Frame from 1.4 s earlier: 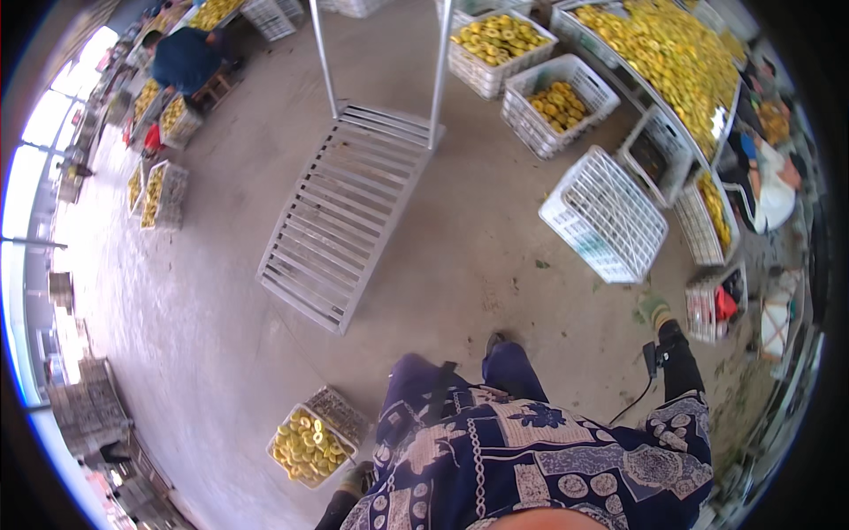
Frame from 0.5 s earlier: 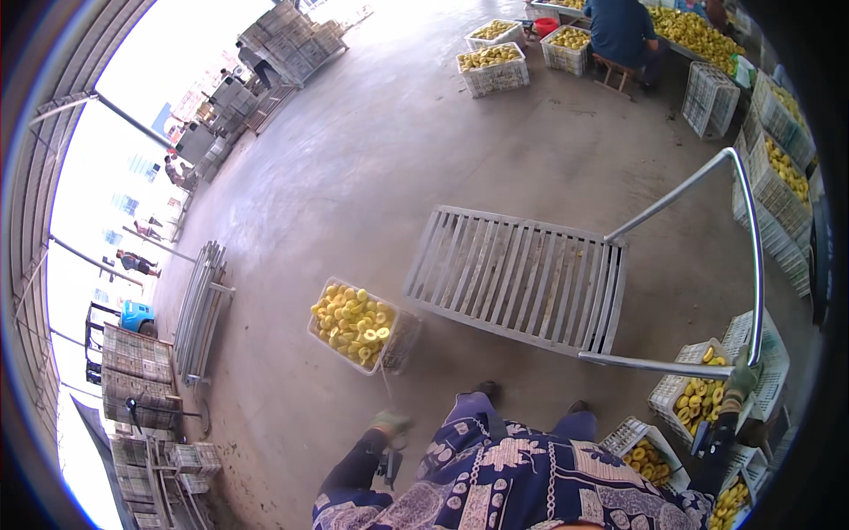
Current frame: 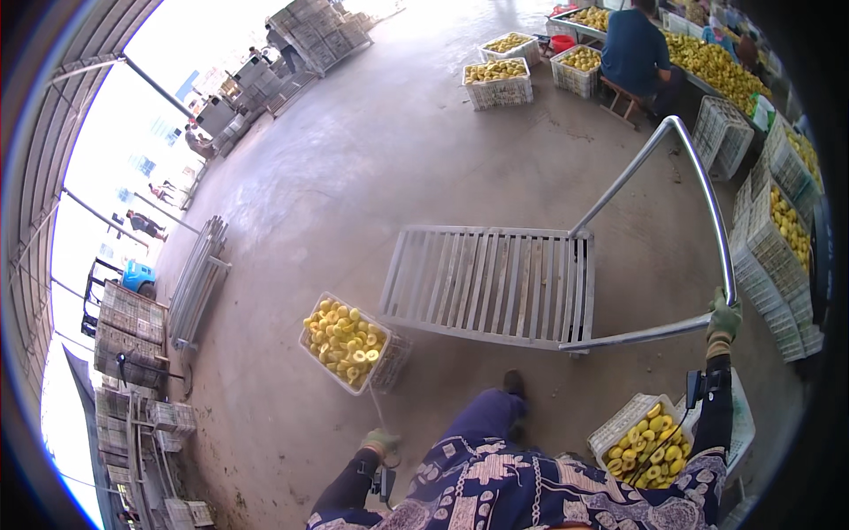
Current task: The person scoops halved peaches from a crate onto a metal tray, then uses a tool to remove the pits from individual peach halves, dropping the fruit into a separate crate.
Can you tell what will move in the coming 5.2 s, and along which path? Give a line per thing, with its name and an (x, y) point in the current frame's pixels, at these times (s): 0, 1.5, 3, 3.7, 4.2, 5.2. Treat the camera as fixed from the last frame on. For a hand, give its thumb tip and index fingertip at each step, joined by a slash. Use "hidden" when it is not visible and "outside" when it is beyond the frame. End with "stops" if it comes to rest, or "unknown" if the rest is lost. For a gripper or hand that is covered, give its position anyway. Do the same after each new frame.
white crate heaped with peach halves: (350, 344) (424, 381) (522, 401) stops
metal platform trolley: (494, 286) (461, 269) stops
long metal hook rod: (377, 407) (572, 435) (688, 375) (644, 410) (735, 437) hidden
left hand: (404, 436)/(390, 439) (681, 424)/(670, 443) (796, 338)/(792, 344) (769, 331)/(765, 337) (801, 318)/(801, 342) unknown
right hand: (720, 284)/(721, 289) (535, 202)/(527, 202) (701, 382)/(706, 381) (660, 416)/(667, 414) (727, 447)/(733, 438) unknown

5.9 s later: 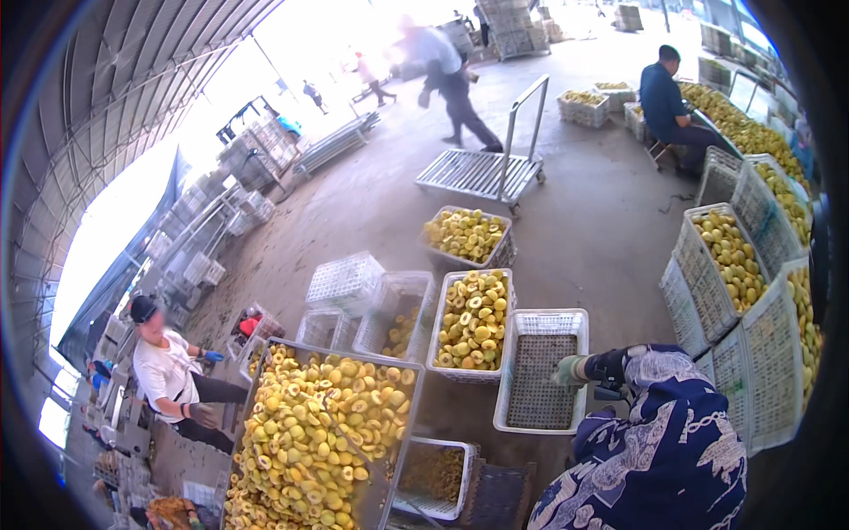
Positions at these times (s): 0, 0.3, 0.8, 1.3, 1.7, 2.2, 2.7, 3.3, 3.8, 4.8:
long metal hook rod: (356, 448) (343, 472) (303, 490) (308, 450) (296, 473) (285, 496) (276, 502) outside outside hidden
left hand: (474, 524)/(452, 524) outside outside outside/(383, 529) outside outside outside outside outside (347, 505)/(326, 504)
right hand: (553, 389)/(556, 386) (587, 419)/(595, 422) (567, 404)/(569, 405) (513, 421)/(514, 412) (514, 443)/(529, 443) (500, 414)/(504, 411) (469, 421)/(473, 421) (499, 500)/(501, 497) (487, 515)/(487, 516) (398, 453)/(393, 450)

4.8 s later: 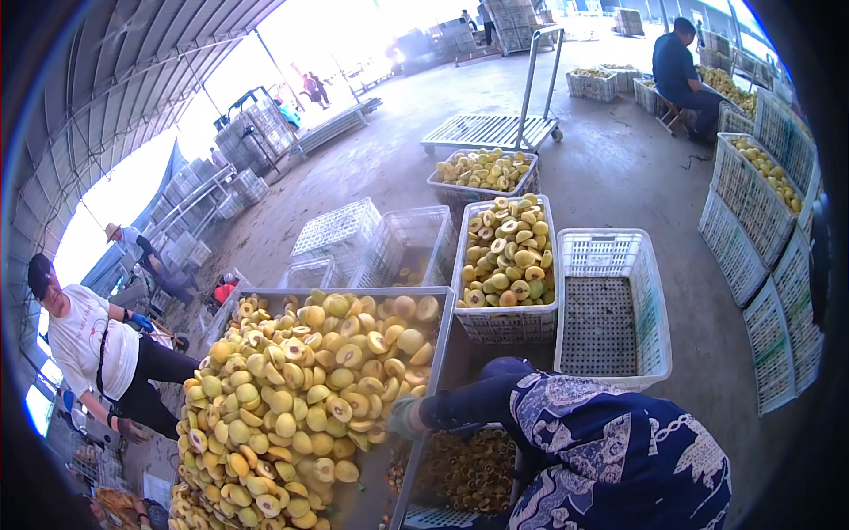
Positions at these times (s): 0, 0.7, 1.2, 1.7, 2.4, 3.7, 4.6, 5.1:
wooden-handled pitting tool: hidden (290, 359) (298, 437) (319, 448) (377, 408) (391, 474) (398, 444) (399, 456)
left hand: (323, 515)/(289, 511) (279, 428)/(251, 429) (340, 449)/(310, 444) (358, 468)/(336, 467) (346, 416)/(326, 413) (377, 478)/(365, 462) (414, 470)/(387, 468) (411, 462)/(386, 459)
right hand: (408, 432)/(400, 428) (298, 374)/(298, 369) (312, 429)/(310, 424) (334, 444)/(329, 438) (389, 418)/(385, 414) (392, 481)/(392, 480) (403, 458)/(404, 458) (411, 465)/(402, 461)

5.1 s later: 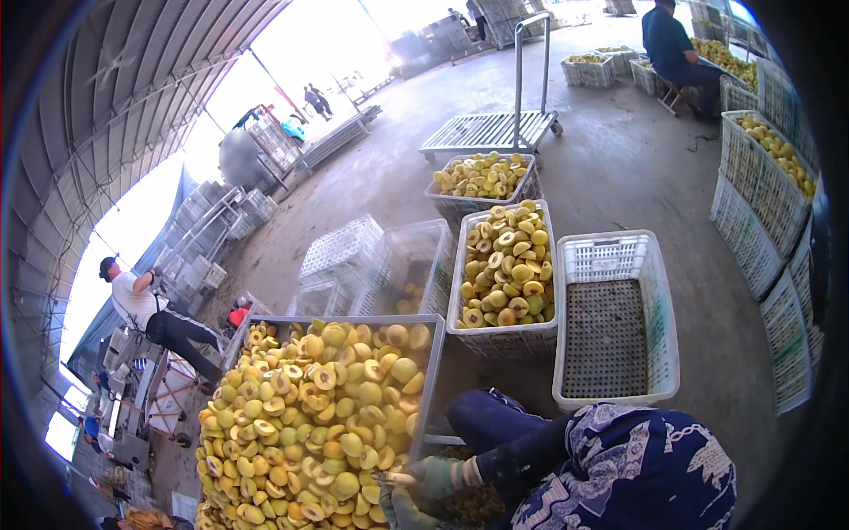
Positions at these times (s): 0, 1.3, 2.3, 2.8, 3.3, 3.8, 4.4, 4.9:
wooden-handled pitting tool: (398, 478) (412, 480) (427, 515) (422, 512) (425, 513) (420, 509) (437, 491) (439, 500)
yellow peach half: hidden (382, 503) (401, 518) (400, 513) (404, 509) (407, 498) hidden hidden
left hand: (401, 489)/(379, 485) (362, 507)/(352, 483) (370, 522)/(373, 500) (370, 515)/(370, 495) (375, 508)/(377, 489) (384, 495)/(384, 478) outside outside/(356, 529)
right hand: (410, 486)/(402, 482) (420, 494)/(420, 486) (438, 524)/(436, 517) (439, 525)/(444, 527) (428, 523)/(442, 527) (430, 510)/(440, 527) (441, 499)/(452, 514) (441, 513)/(455, 518)

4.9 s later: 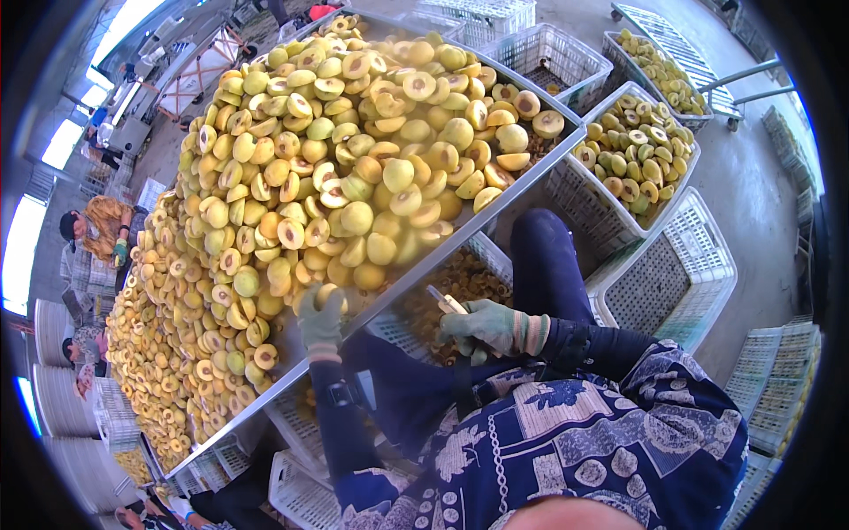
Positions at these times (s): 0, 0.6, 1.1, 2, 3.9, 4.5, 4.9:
wooden-handled pitting tool: (448, 305) (430, 313) (442, 280) (437, 324) (404, 317) (427, 318) (441, 331)
yellow peach half: (330, 299) (426, 303) (442, 297) (459, 309) hidden hidden hidden
yellow peach half: (314, 305) (314, 305) (314, 305) (314, 305) (341, 304) (409, 312) (417, 314)
left hand: (334, 289)/(319, 280) (370, 293)/(392, 261) (424, 308)/(408, 276) (398, 290)/(412, 267) (344, 297)/(343, 295) (382, 302)/(390, 273) (389, 297)/(404, 278)
right hand: (444, 322)/(447, 336) (430, 334)/(428, 320) (443, 302)/(441, 281) (451, 354)/(447, 344) (402, 335)/(405, 337) (437, 342)/(437, 346) (441, 357)/(448, 361)

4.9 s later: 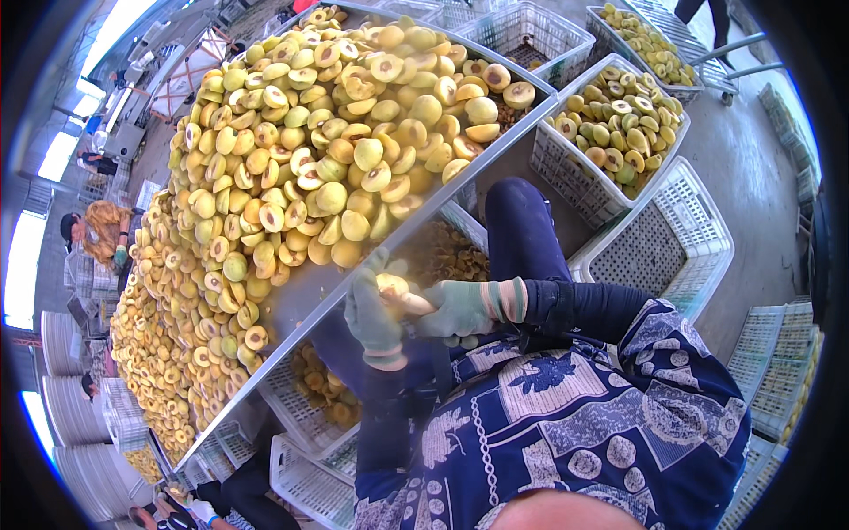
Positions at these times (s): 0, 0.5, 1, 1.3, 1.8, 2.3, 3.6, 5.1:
wooden-handled pitting tool: (411, 302) (411, 298) (415, 259) (427, 273) (384, 287) (394, 291) (412, 284) (411, 301)
yellow peach half: (346, 252) (346, 252) (346, 252) (340, 244) (344, 274) (375, 277) hidden hidden
yellow peach half: hidden hidden hidden hidden (323, 247) (323, 247) (381, 279) (390, 285)
left hand: (359, 269)/(376, 252) (365, 270)/(360, 253) (313, 300)/(301, 293) (360, 249)/(328, 248) (310, 274)/(345, 247) (342, 276)/(361, 245) (346, 264)/(369, 234) (357, 272)/(371, 247)
right hand: (411, 328)/(421, 333) (427, 310)/(425, 338) (408, 282)/(415, 292) (426, 296)/(433, 301) (388, 308)/(383, 307) (396, 312)/(387, 305) (414, 305)/(420, 297) (424, 333)/(428, 335)

